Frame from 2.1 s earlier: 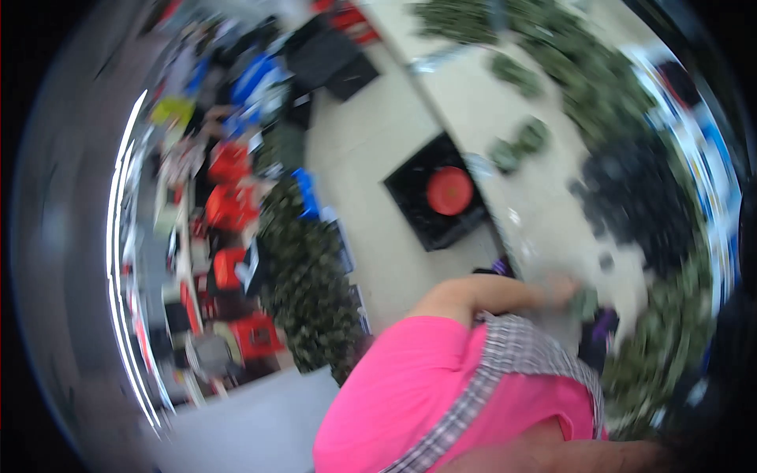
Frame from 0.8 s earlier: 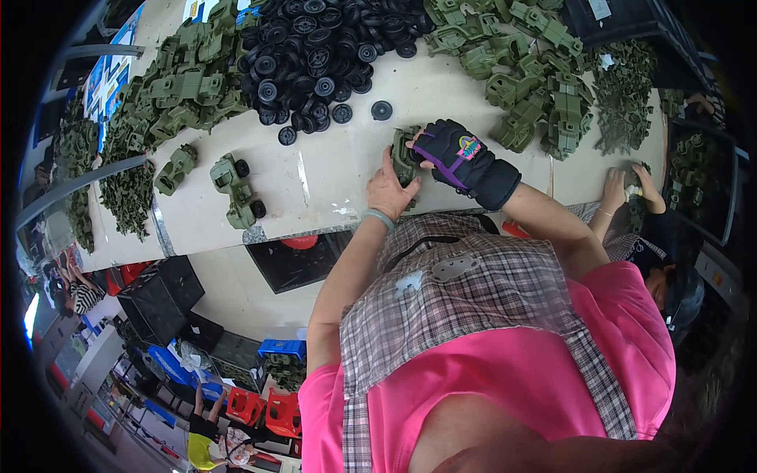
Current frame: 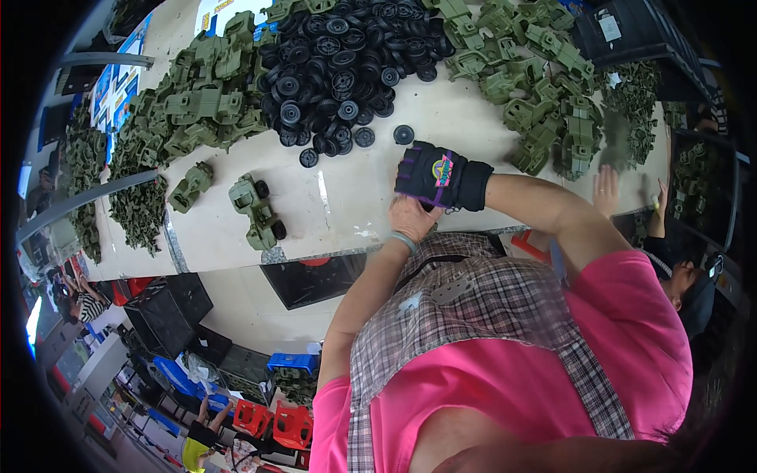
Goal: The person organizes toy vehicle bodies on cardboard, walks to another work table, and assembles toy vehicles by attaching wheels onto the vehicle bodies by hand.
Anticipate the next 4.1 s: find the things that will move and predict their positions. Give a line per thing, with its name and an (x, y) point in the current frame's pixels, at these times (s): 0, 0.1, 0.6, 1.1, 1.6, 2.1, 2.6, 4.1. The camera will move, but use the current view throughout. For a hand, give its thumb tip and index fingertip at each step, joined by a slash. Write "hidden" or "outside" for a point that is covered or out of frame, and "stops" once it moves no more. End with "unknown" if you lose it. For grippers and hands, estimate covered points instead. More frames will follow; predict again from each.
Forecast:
green toy vehicle body: (423, 201) (423, 193) (424, 196) (396, 201) (404, 205) (407, 208) (410, 212) (385, 193)
black toy wheel: hidden hidden hidden (377, 189) (375, 187) (377, 200) (387, 210) hidden
black toy wheel: (403, 135) (403, 135) (403, 135) (401, 135) (432, 191) (429, 202) hidden hidden
black toy wheel: (364, 137) (364, 137) (364, 137) (364, 137) (364, 137) (364, 137) (364, 137) (420, 156)
left hand: (440, 207)/(416, 184) (439, 207)/(415, 184) (442, 208)/(415, 179) (402, 195)/(383, 199) (386, 218)/(387, 174) (395, 221)/(390, 187) (404, 224)/(395, 203) (382, 204)/(372, 195)
right hand: (413, 195)/(406, 183) (409, 170)/(410, 160) (411, 154)/(416, 145) (409, 141)/(405, 128) (443, 201)/(425, 182) (440, 214)/(424, 195) (412, 199)/(400, 185) (426, 155)/(427, 139)

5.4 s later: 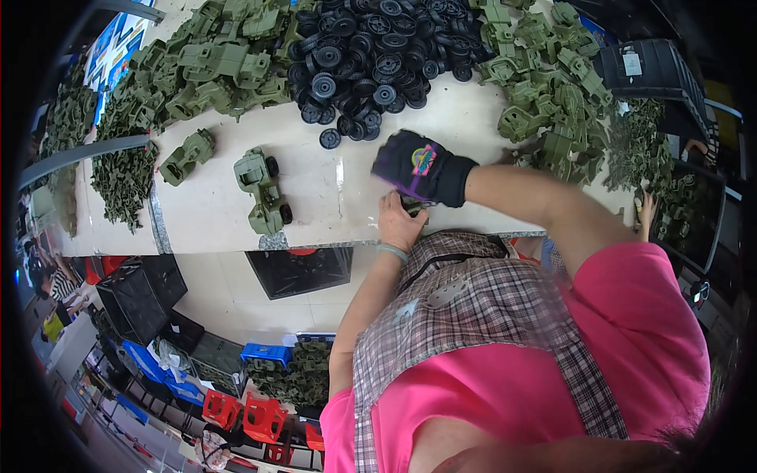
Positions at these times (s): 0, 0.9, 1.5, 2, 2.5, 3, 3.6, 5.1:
green toy vehicle body: (412, 203) (399, 189) (415, 193) (415, 192) (418, 197) (417, 193) (325, 179) (281, 178)
black toy wheel: hidden (371, 173) (380, 184) (379, 186) hidden hidden hidden (303, 155)
black toy wheel: hidden (411, 92) (442, 181) (431, 182) hidden hidden hidden (297, 205)
left hand: (425, 209)/(401, 191) (412, 215)/(381, 208) (399, 211)/(398, 179) (405, 210)/(392, 179) (415, 205)/(403, 184) (415, 203)/(403, 182) (333, 193)/(318, 191) (475, 176)/(457, 164)
right hand: (394, 180)/(391, 169) (417, 90)/(415, 74) (447, 178)/(444, 173) (437, 178)/(433, 159) (423, 180)/(417, 172) (418, 191)/(415, 181) (438, 143)/(429, 137) (501, 201)/(501, 175)

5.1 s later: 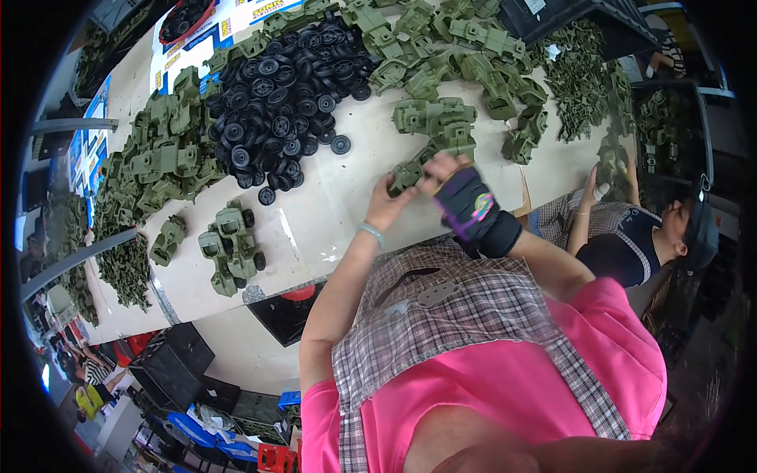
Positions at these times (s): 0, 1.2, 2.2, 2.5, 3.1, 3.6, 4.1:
green toy vehicle body: (423, 163) (347, 209) (382, 216) (379, 214) (378, 216) (378, 216) (369, 210)
black toy wheel: (341, 144) (350, 145) (394, 202) (391, 199) hidden hidden (392, 235)
left hand: (410, 184)/(396, 177) (348, 248)/(325, 228) (366, 230)/(362, 206) (366, 228)/(358, 205) (367, 226)/(360, 210) (367, 226)/(361, 208) (357, 217)/(325, 197)
right hand: (438, 200)/(427, 175) (358, 155)/(354, 141) (408, 207)/(386, 195) (395, 201)/(378, 189) (377, 197)/(370, 183) (381, 209)/(363, 191) (333, 132)/(338, 116)

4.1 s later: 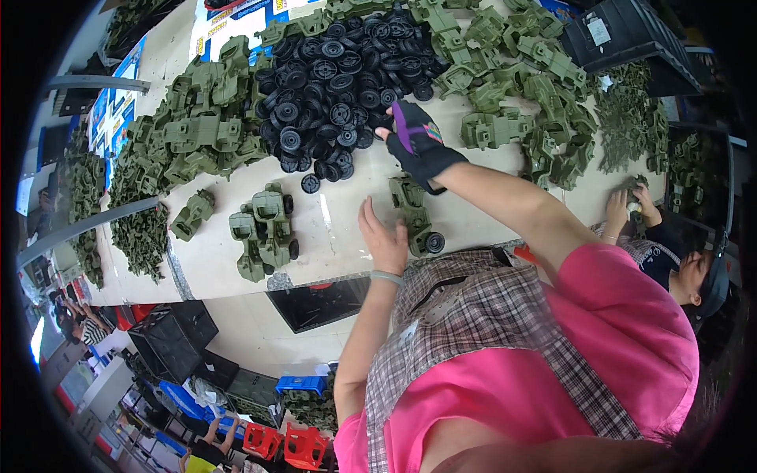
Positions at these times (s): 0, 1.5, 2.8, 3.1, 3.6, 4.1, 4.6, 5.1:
green toy vehicle body: (413, 215) (422, 207) (426, 207) (430, 231) (428, 220) (411, 227) (409, 206) (423, 218)
black toy wheel: (433, 242) (442, 245) (442, 248) (444, 249) (443, 250) (381, 254) hidden hidden
black toy wheel: (383, 123) (431, 200) (437, 195) (427, 195) (412, 195) (399, 195) hidden hidden
black toy wheel: hidden (367, 168) (367, 168) (367, 168) (367, 168) (367, 168) (367, 168) (410, 176)
left hand: (399, 221)/(370, 196) (438, 224)/(399, 195) (442, 226)/(406, 191) (443, 230)/(416, 210) (443, 228)/(408, 195) (390, 222)/(418, 217) (414, 230)/(393, 201) (414, 235)/(408, 205)
right hand: (386, 131)/(392, 116) (439, 216)/(423, 192) (437, 194)/(424, 169) (405, 182)/(398, 168) (410, 169)/(412, 158) (423, 184)/(412, 185) (406, 172)/(399, 151) (421, 188)/(404, 169)

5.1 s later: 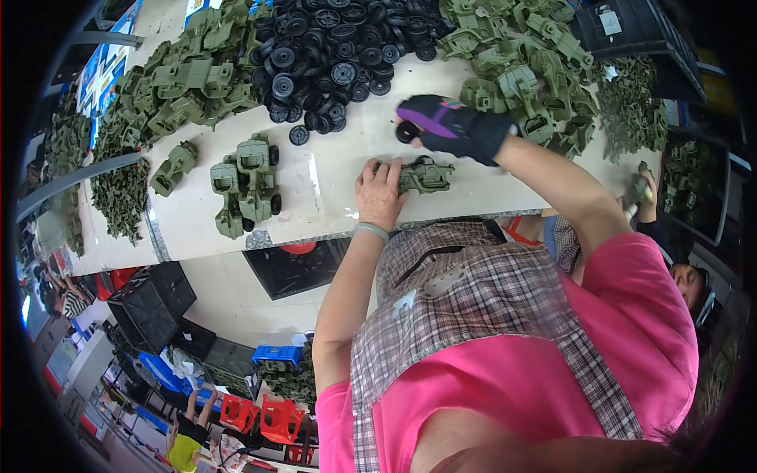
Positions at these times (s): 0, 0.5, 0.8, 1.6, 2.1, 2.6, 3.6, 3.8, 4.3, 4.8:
green toy vehicle body: (416, 177) (414, 177) (413, 180) (400, 180) (403, 170) (396, 169) (405, 167) (404, 168) (406, 169) (411, 178)
black toy wheel: (407, 131) (431, 169) hidden hidden (410, 198) (415, 201) (422, 206) (423, 205) (424, 207) (432, 207)
black toy wheel: hidden hidden hidden hidden hidden (383, 80) (426, 128) (413, 149) (413, 151) hidden
left hand: (405, 196)/(401, 164) (402, 192)/(397, 160) (398, 196)/(390, 167) (403, 196)/(394, 170) (380, 172)/(390, 142) (416, 188)/(369, 162) (423, 186)/(396, 181) (423, 186)/(396, 180) (424, 185)/(398, 182) (428, 188)/(404, 184)
right hand: (417, 145)/(401, 124) (445, 174)/(427, 157) (412, 161)/(402, 136) (414, 158)/(409, 146) (421, 155)/(423, 155) (379, 95)/(392, 78) (431, 143)/(423, 122) (425, 160)/(405, 138) (417, 141)/(398, 116) (381, 144)/(379, 132)

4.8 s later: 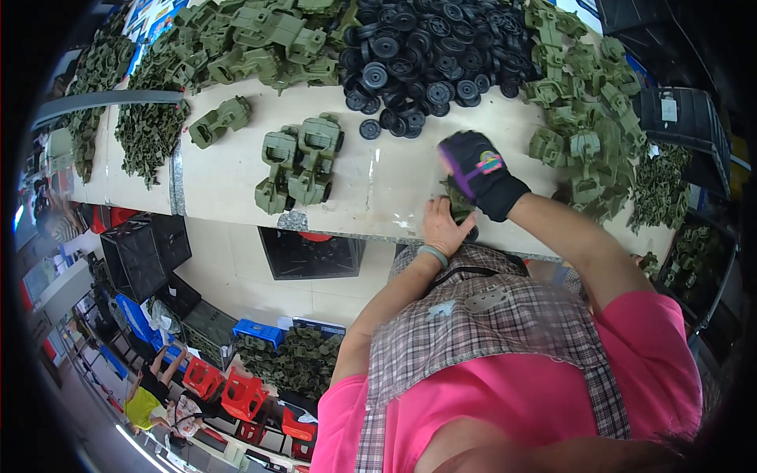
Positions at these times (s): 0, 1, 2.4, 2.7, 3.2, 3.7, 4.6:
green toy vehicle body: (315, 160) (315, 160) (295, 167) (295, 177) stops
green toy vehicle body: (459, 201) (409, 175) (329, 176) (319, 175) stops
green toy vehicle body: (588, 160) (588, 160) (588, 160) (588, 160) (578, 158) (456, 174) (459, 212)
black toy wheel: (471, 233) hidden hidden (341, 191) stops
left hand: (473, 214)/(450, 204) (419, 216)/(399, 181) (295, 186)/(272, 182) (280, 189)/(255, 183) (457, 203)/(462, 179) (461, 185)/(427, 159) (457, 204)/(463, 200)
right hand: (447, 163)/(448, 151) (441, 184)/(441, 175) (340, 195)/(349, 178) (412, 208)/(410, 170) (567, 184)/(599, 152) (489, 188)/(490, 161) (495, 184)/(493, 165)

